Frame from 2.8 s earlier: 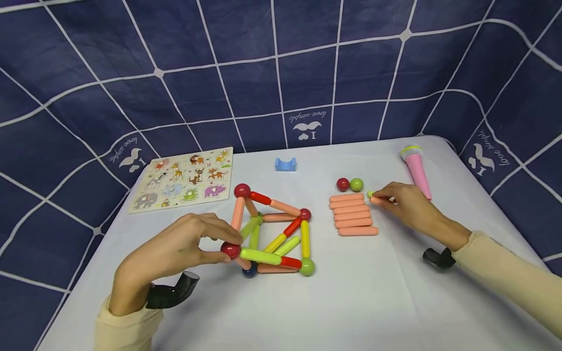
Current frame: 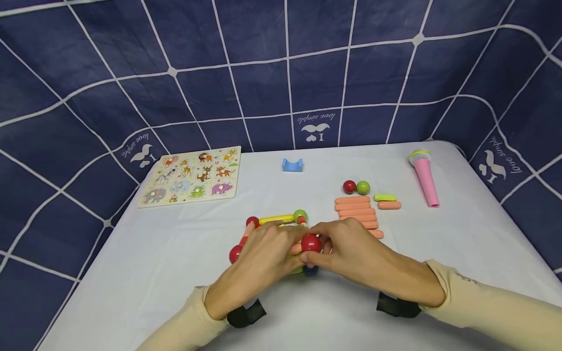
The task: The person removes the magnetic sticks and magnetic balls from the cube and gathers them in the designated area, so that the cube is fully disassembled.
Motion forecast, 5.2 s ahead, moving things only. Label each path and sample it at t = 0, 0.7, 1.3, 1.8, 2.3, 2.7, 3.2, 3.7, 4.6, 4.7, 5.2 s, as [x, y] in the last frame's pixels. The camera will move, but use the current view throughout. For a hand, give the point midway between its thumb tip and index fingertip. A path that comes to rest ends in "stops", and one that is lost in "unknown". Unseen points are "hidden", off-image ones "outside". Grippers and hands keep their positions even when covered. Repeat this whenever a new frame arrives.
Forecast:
red magnetic ball: [311, 245] [313, 244] [319, 240] [322, 239] [333, 217] [363, 176] stops
long pink magnetic stick: [296, 249] [295, 248] [295, 249] [296, 250] [295, 250] [295, 253] [295, 252] [296, 251] [274, 254] stops
left hand: [309, 251] [309, 250] [307, 258] [307, 260] [306, 259] [306, 262] [305, 262] [308, 261] [245, 267] stops
right hand: [302, 253] [307, 250] [315, 245] [316, 245] [328, 220] [359, 174] [359, 172] [341, 172] [281, 259] [278, 260] [277, 263]

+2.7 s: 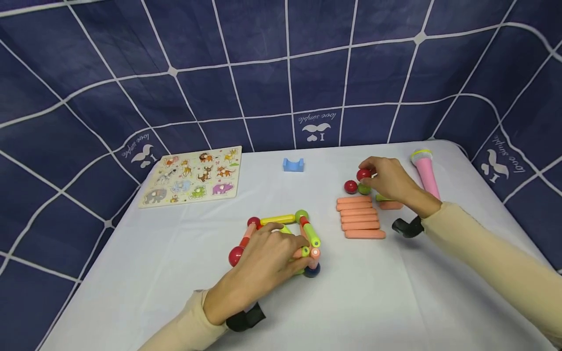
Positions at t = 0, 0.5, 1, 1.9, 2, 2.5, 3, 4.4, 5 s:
long pink magnetic stick: [297, 253] [296, 253] [298, 250] [274, 255] [273, 255] [268, 256] [301, 244] [368, 237] [368, 237]
left hand: [308, 263] [307, 263] [309, 261] [246, 267] [245, 266] [248, 264] [242, 261] stops
right hand: [360, 174] [360, 172] [342, 172] [283, 260] [279, 261] [278, 264] [312, 247] [319, 264] [310, 269]

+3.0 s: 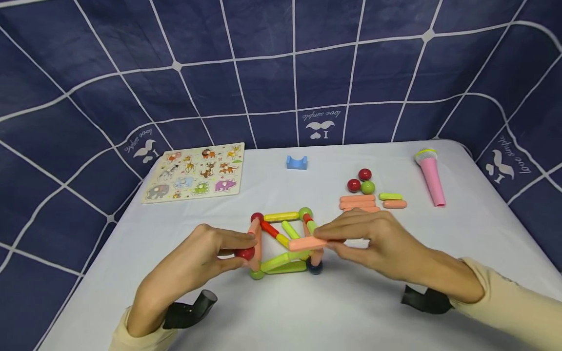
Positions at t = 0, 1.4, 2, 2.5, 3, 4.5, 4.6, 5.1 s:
long pink magnetic stick: [314, 243] [386, 236] stops
long pink magnetic stick: [316, 257] [316, 257] [320, 251] [339, 250] [364, 252] [368, 246] stops
long lime-green magnetic stick: [312, 228] [312, 228] [312, 228] [312, 228] [312, 228] [321, 229] [321, 227] [356, 235]
right hand: [319, 246] [323, 263] [314, 267] [339, 259] [376, 255] [311, 236] [313, 237] [354, 240]

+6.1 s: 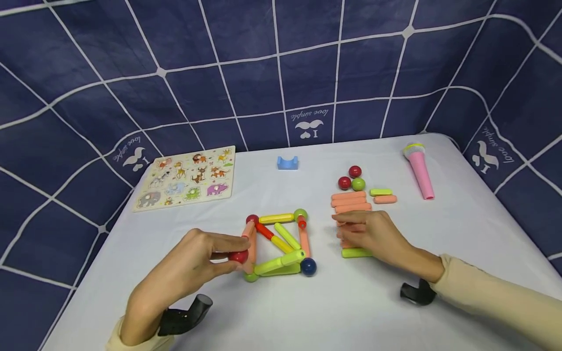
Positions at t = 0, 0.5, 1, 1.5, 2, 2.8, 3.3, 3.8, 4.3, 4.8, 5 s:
short red magnetic stick: [302, 223] [302, 223] [303, 214] [334, 198] [389, 207] stops
short lime-green magnetic stick: [293, 257] [293, 257] [293, 257] [293, 257] [293, 257] [293, 257] [291, 261] [340, 241] [389, 220] [388, 215] [386, 215]
right hand: [335, 231] [299, 226] [299, 218] [334, 199] [387, 210] [303, 240] [290, 267] [341, 242] [393, 221] [393, 217] [360, 223]

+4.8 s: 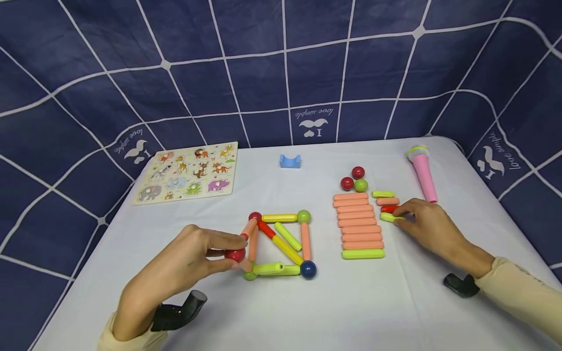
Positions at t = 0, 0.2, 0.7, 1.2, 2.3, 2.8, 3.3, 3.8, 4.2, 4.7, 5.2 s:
long lime-green magnetic stick: [269, 268] [269, 268] [267, 269] [269, 282] [367, 265] [358, 265] stops
red magnetic ball: [234, 253] [236, 252] [236, 253] [236, 253] [235, 252] [237, 251] [236, 251] [285, 260] [310, 267] [310, 265] [351, 187]
long pink magnetic stick: [246, 265] [246, 265] [246, 265] [246, 265] [246, 265] [246, 265] [246, 265] hidden hidden hidden [307, 274]
short red magnetic stick: [244, 237] [244, 236] [244, 237] [245, 236] [245, 237] [244, 238] [243, 238] [271, 255] [289, 270] stops
left hand: [237, 262] [238, 262] [239, 261] [239, 261] [236, 261] [239, 258] [236, 217] [246, 254] [273, 277] [310, 281] [314, 283]
right hand: [395, 220] [362, 224] [266, 273] [268, 288] [375, 271] [343, 266] [300, 279] [313, 236] [309, 230] [298, 274] [346, 193]

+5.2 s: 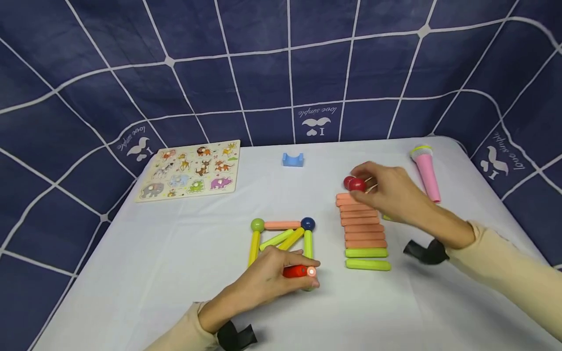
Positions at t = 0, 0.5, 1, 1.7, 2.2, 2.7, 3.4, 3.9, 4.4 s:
red magnetic ball: [357, 186] [379, 178] [374, 177] stops
long pink magnetic stick: [312, 273] [312, 273] [312, 273] [312, 272] [329, 258] [367, 274] [370, 271] [375, 268] [375, 268]
short red magnetic stick: [295, 271] [294, 272] [295, 271] [295, 271] [295, 271] [295, 271] [295, 271] [297, 272] [370, 232]
left hand: [319, 281] [312, 285] [269, 278] [251, 288] stops
right hand: [350, 192] [376, 175] [369, 180] [301, 286] [324, 270] [373, 280] [310, 270] [292, 276] [367, 237]

